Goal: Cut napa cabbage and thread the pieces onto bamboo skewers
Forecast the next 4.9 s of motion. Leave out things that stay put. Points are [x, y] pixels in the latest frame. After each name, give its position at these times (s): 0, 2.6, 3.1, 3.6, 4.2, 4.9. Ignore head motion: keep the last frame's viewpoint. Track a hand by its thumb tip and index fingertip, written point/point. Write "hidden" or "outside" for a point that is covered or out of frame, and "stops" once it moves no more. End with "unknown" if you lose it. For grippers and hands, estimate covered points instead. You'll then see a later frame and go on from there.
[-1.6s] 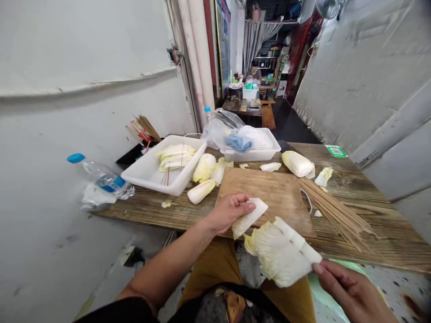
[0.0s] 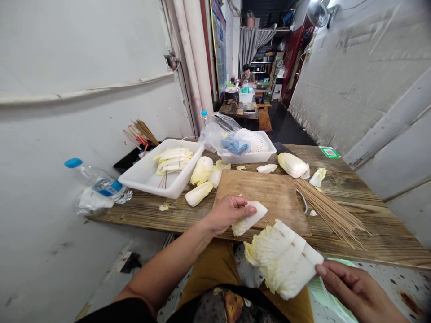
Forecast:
bamboo skewer with cabbage pieces: [286, 257] [284, 259] [286, 264] [284, 267] [286, 207] [215, 186]
cut cabbage piece: [250, 217] [254, 220] [258, 225] [262, 240] hidden hidden
left hand: [258, 210]/[259, 211] [260, 212]/[259, 215] [264, 221]/[263, 220] [272, 232]/[272, 226] [261, 222]/[255, 197] [211, 191]/[207, 177]
right hand: [314, 277]/[308, 281] [314, 280]/[305, 278] [316, 281]/[319, 281] unknown

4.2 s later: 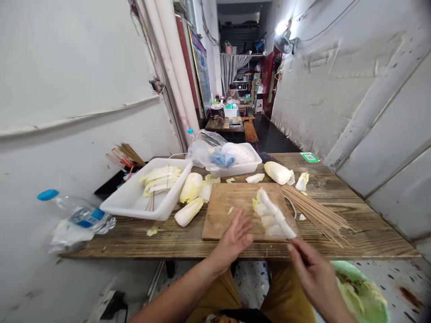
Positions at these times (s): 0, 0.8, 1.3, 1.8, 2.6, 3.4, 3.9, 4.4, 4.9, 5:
bamboo skewer with cabbage pieces: [273, 214] [209, 202] [151, 161] [144, 168] [165, 175] [160, 178] stops
left hand: [249, 234]/[244, 208] [199, 208]/[195, 194] [120, 169]/[116, 163] [122, 179]/[134, 180] [156, 173]/[151, 163] [192, 182]/[193, 178] [207, 202]/[208, 204] [207, 198]/[208, 203] [207, 232]/[211, 226] [202, 238]/[207, 232]

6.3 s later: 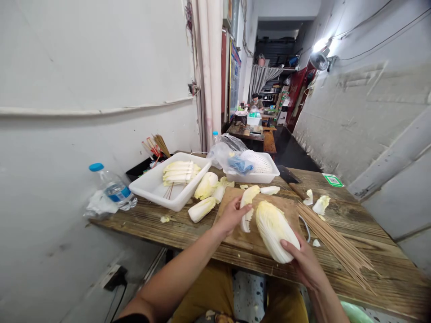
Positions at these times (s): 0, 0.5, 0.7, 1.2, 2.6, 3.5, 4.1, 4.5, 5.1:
large napa cabbage head: [276, 231] [265, 227] [260, 225] [253, 233] [251, 236] [242, 244] [239, 254] [225, 258] [219, 250]
napa cabbage leaf: [248, 206] [249, 205] [238, 207] stops
napa cabbage leaf: hidden hidden hidden hidden hidden [251, 245] [269, 226] [295, 196] [245, 205]
left hand: [252, 205]/[250, 196] [258, 215]/[252, 195] [257, 222]/[255, 206] [243, 213]/[260, 222] [238, 212]/[263, 230] [231, 229]/[251, 236] [230, 246]/[246, 238] [218, 253]/[237, 240] [209, 236]/[227, 239]

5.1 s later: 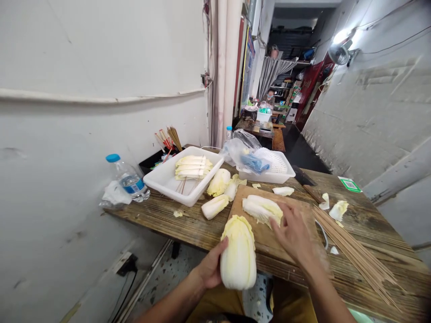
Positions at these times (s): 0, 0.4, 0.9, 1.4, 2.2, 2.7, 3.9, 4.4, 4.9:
large napa cabbage head: [238, 252] [270, 243] [257, 250] [245, 248] [254, 242] [248, 252] [243, 241] [240, 250] [236, 246]
napa cabbage leaf: hidden hidden [270, 248] [294, 196] [264, 204] [264, 204] hidden hidden hidden
napa cabbage leaf: hidden hidden hidden hidden hidden [289, 222] [263, 204] [263, 204] hidden
napa cabbage leaf: hidden hidden hidden hidden hidden hidden [257, 243] [313, 209] [263, 200]
left hand: [228, 236]/[246, 241] [253, 224]/[273, 230] [252, 241]/[267, 244] [237, 239]/[251, 240] [242, 228]/[259, 231] [239, 234]/[262, 247] [234, 229]/[251, 230] [230, 232]/[252, 247] [227, 229]/[247, 239]
right hand: [266, 223]/[270, 205] [269, 279]/[278, 244] [277, 273]/[280, 253] [305, 199]/[304, 189] [257, 279]/[267, 238] [310, 231]/[307, 216] [262, 263]/[262, 239] [312, 215]/[310, 221] [266, 215]/[266, 206]

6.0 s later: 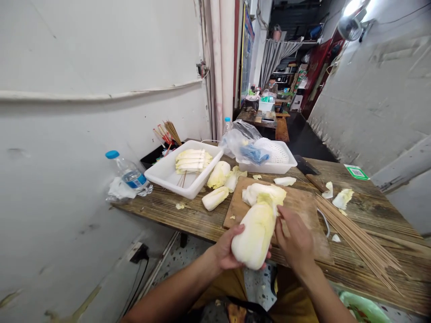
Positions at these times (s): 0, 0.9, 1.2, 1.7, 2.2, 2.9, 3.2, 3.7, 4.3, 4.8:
large napa cabbage head: [255, 234] [238, 213] [238, 213] [253, 221] [255, 227] [234, 225] [235, 221] [252, 231] stops
napa cabbage leaf: [274, 208] [289, 188] [270, 185] [279, 192] [279, 192] hidden hidden hidden hidden hidden
napa cabbage leaf: hidden hidden hidden hidden [266, 226] [268, 189] stops
left hand: [245, 220]/[266, 225] [227, 205]/[248, 210] [234, 203]/[252, 206] [240, 203]/[260, 208] [248, 212]/[265, 217] [226, 214]/[243, 220] [228, 210]/[244, 214] [241, 214]/[260, 220] [246, 225]/[258, 221] [247, 228]/[255, 219]
right hand: [278, 218]/[278, 202] [282, 192]/[291, 182] [257, 209]/[262, 190] [256, 245]/[268, 211] [284, 235]/[277, 221] [270, 182]/[270, 176] [254, 224]/[256, 204] [255, 256]/[263, 226] [264, 259]/[258, 227] [262, 256]/[263, 224]

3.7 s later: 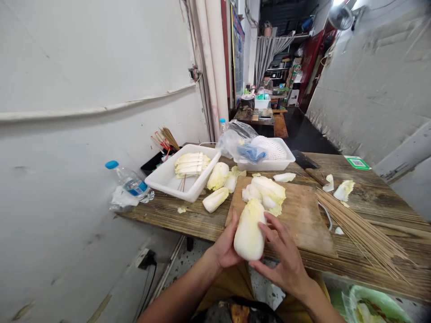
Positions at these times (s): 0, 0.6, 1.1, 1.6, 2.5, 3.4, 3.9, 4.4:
large napa cabbage head: [250, 231] [250, 230] [250, 228] [255, 237] [241, 176] [234, 175] stops
napa cabbage leaf: [269, 188] [269, 188] [269, 188] [269, 188] [269, 188] [269, 188] [281, 184] [280, 183]
black cleaver with wooden handle: [306, 162] [306, 162] [306, 162] [306, 162] [306, 162] [306, 159] [309, 153] [354, 176]
left hand: [239, 215]/[259, 220] [245, 225]/[257, 220] [245, 228]/[254, 218] [258, 251]/[255, 220] [247, 185]/[240, 168] [258, 190]/[274, 181] [282, 199]/[280, 178] [274, 187]/[274, 178]
right hand: [255, 256]/[261, 225] [264, 258]/[256, 227] [262, 255]/[261, 223] [266, 257]/[260, 232] [303, 256]/[295, 250] [309, 173]/[312, 171] [315, 166]/[319, 164] [345, 216]/[348, 233]

